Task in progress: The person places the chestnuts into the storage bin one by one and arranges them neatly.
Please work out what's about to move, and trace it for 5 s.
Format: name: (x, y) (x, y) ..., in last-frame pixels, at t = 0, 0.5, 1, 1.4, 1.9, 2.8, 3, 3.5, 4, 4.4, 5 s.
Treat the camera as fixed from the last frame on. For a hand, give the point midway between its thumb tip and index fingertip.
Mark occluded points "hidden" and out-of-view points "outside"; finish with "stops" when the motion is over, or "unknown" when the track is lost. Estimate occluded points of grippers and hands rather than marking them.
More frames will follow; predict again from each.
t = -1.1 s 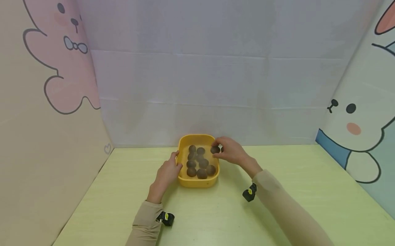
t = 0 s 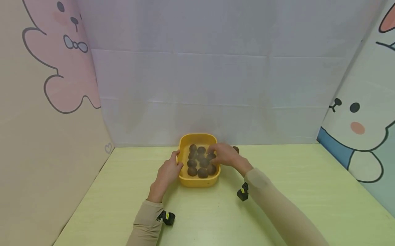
dark brown chestnut: (235, 150) (235, 150) (235, 150) (235, 150) (235, 150) (235, 150) (235, 149) (231, 145) (219, 142) (213, 144) (209, 151)
right hand: (208, 159) (212, 153) (219, 147) (224, 146) (229, 145) (232, 151) (233, 149) (228, 145) (217, 143) (210, 145) (208, 151)

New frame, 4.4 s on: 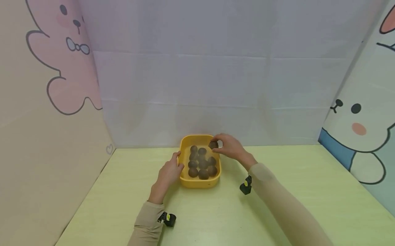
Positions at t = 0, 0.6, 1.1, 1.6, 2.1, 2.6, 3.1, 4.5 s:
dark brown chestnut: (214, 145) (210, 152) stops
dark brown chestnut: (227, 150) (227, 150) (227, 150) (227, 150) (227, 150) (228, 150) (228, 149) (220, 139)
right hand: (211, 146) (209, 152) (210, 150) (218, 144) (225, 145) (226, 149) (225, 150) (218, 140)

